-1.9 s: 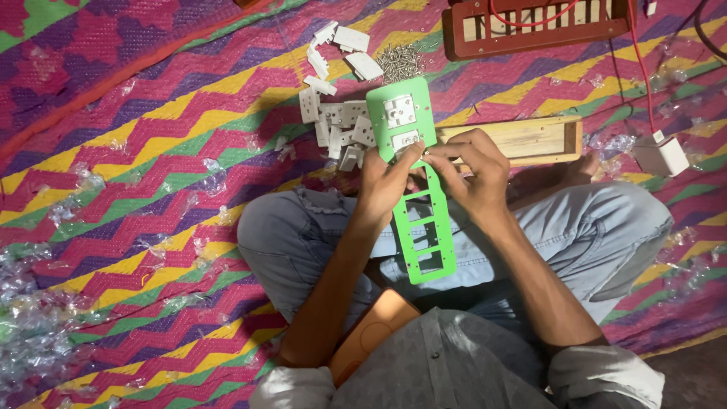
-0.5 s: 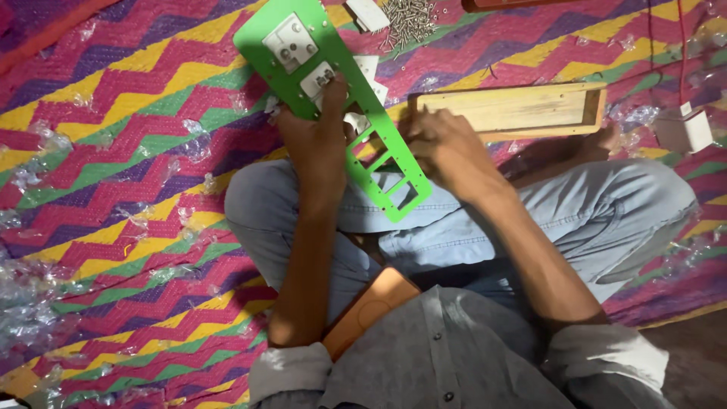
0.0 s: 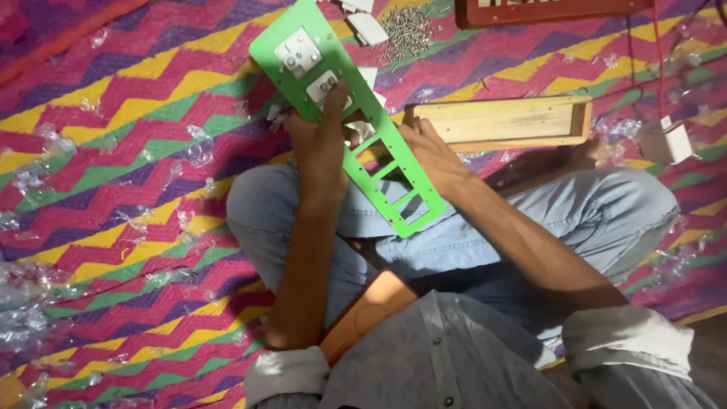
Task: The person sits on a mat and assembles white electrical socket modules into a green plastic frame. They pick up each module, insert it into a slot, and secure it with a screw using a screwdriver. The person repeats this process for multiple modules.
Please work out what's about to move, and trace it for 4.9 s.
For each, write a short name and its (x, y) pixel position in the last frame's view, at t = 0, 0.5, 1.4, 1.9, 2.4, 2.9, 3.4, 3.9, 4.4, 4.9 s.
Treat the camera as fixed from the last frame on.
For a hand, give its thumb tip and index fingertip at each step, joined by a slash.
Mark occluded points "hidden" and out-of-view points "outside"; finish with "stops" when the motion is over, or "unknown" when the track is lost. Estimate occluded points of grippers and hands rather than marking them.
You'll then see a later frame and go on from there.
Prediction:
green plastic frame with white socket modules: (348, 119) (359, 125) (377, 141) (386, 132) (415, 133) (416, 139) (418, 146) stops
left hand: (342, 86)/(342, 83) (354, 89)/(356, 88) (377, 106)/(376, 106) (376, 88)/(377, 79) (422, 97)/(425, 96) (422, 100)/(426, 99) (420, 100)/(428, 102) (426, 101)/(430, 103) (431, 104)/(434, 108) (429, 108)/(433, 112)
right hand: (395, 169)/(383, 158) (409, 108)/(408, 104) (412, 8)/(402, 1) outside (463, 112)/(473, 107) (438, 111)/(436, 97) (438, 121)/(434, 107) (440, 118)/(439, 105) (440, 122)/(440, 114) (438, 124)/(439, 120)

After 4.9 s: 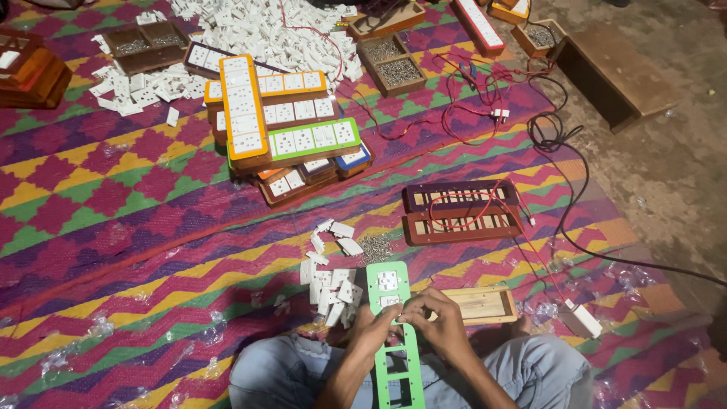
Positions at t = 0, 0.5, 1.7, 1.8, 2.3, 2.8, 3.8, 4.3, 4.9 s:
left hand: (397, 306)/(402, 309) (397, 304)/(403, 306) (395, 294)/(403, 304) (396, 295)/(401, 303) (391, 297)/(394, 295) (391, 297)/(391, 296) (390, 299)/(392, 298) (393, 303)/(397, 302) (393, 301)/(397, 303)
right hand: (404, 317)/(404, 313) (406, 312)/(406, 309) (406, 319)/(407, 307) (404, 316)/(406, 302) (409, 308)/(414, 301) (405, 312)/(405, 302) (399, 314)/(398, 303) stops

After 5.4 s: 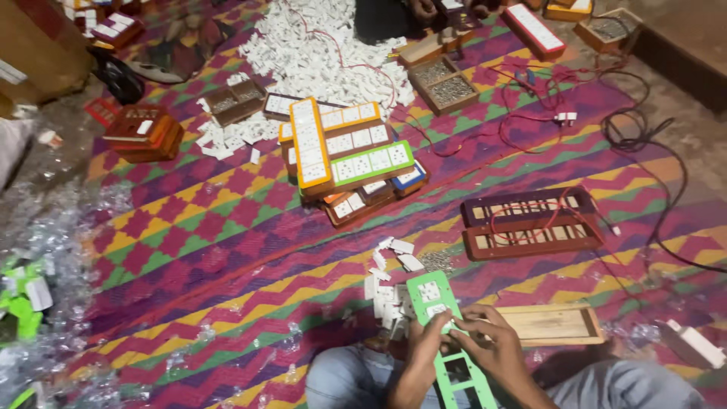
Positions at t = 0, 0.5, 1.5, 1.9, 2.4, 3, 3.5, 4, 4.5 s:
green plastic frame with white socket modules: (448, 343) (450, 345) (453, 351) (453, 353) (456, 356) (462, 355) stops
left hand: (446, 312)/(447, 310) (449, 311)/(452, 311) (448, 314)/(452, 318) (449, 315)/(452, 319) (455, 315)/(458, 318) (459, 316)/(463, 320) (466, 327)/(468, 325) (464, 328)/(465, 324) (467, 328)/(471, 324)
right hand: (455, 334)/(455, 320) (457, 337)/(457, 311) (457, 338)/(454, 323) (457, 338)/(454, 324) (465, 329)/(465, 317) (470, 328)/(468, 318) (475, 323)/(471, 313) (472, 325)/(469, 315) (472, 327)/(474, 323)

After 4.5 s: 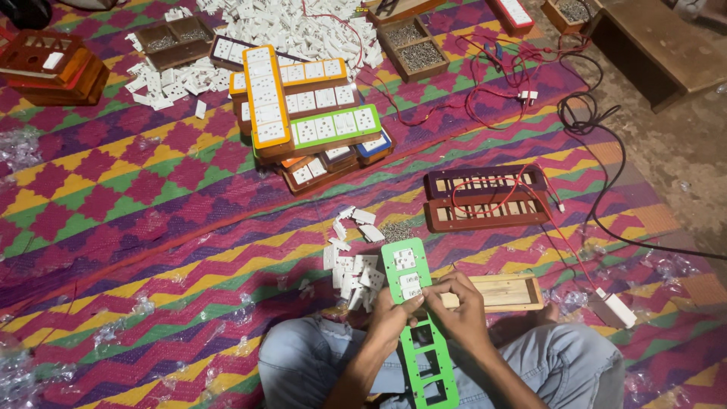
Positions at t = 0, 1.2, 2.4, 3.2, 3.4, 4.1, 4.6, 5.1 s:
green plastic frame with white socket modules: (418, 320) (437, 309) (427, 309) (431, 308) (428, 309) (435, 310) (431, 309) (429, 306)
left hand: (421, 295)/(425, 292) (421, 307)/(450, 289) (410, 286)/(436, 295) (418, 288)/(437, 293) (416, 288)/(431, 291) (419, 290)/(429, 287) (413, 286)/(433, 289) (410, 282)/(438, 289)
right hand: (427, 295)/(429, 291) (452, 283)/(447, 278) (447, 284)/(447, 274) (449, 278)/(448, 281) (447, 279)/(447, 280) (454, 274)/(456, 290) (453, 278)/(456, 278) (446, 279)/(449, 271)

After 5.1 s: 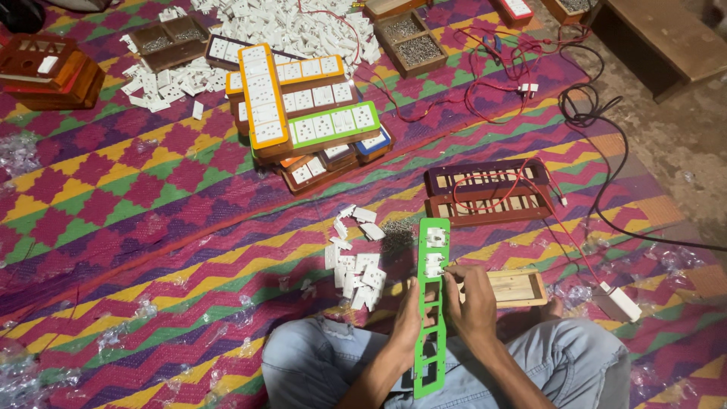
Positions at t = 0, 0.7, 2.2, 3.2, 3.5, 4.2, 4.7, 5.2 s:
green plastic frame with white socket modules: (432, 304) (427, 302) (361, 281) (393, 286) (425, 300) (426, 310) stops
small metal screw: hidden hidden hidden (434, 247) (452, 277) (438, 285) stops
left hand: (412, 281)/(441, 287) (406, 280)/(443, 290) (338, 279)/(371, 270) (366, 273)/(406, 269) (403, 286)/(444, 295) (401, 295)/(441, 304) stops
right hand: (447, 277)/(450, 269) (456, 277)/(458, 270) (416, 252)/(414, 252) (438, 245)/(444, 246) (458, 284)/(461, 277) (444, 291)/(444, 280) stops

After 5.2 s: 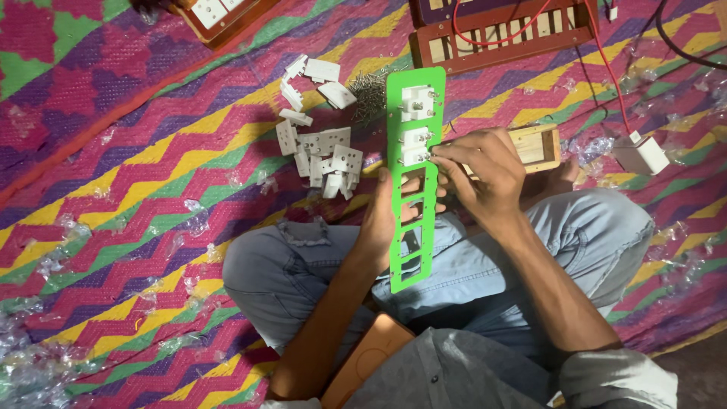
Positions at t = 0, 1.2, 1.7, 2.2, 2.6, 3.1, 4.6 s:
green plastic frame with white socket modules: (413, 180) (405, 176) (402, 173) (405, 177) (406, 166) (402, 158) (412, 178)
small metal screw: (431, 153) (428, 143) (421, 147) (419, 143) hidden hidden hidden
left hand: (381, 166)/(432, 168) (375, 165)/(425, 167) (366, 159)/(417, 151) (375, 157)/(414, 145) (374, 140)/(418, 133) (371, 136)/(409, 126) (372, 140)/(429, 134)
right hand: (436, 159)/(441, 148) (448, 154)/(445, 141) (439, 158)/(433, 145) (435, 164)/(427, 136) (430, 155)/(424, 129) (425, 149)/(420, 122) (440, 144)/(431, 119)

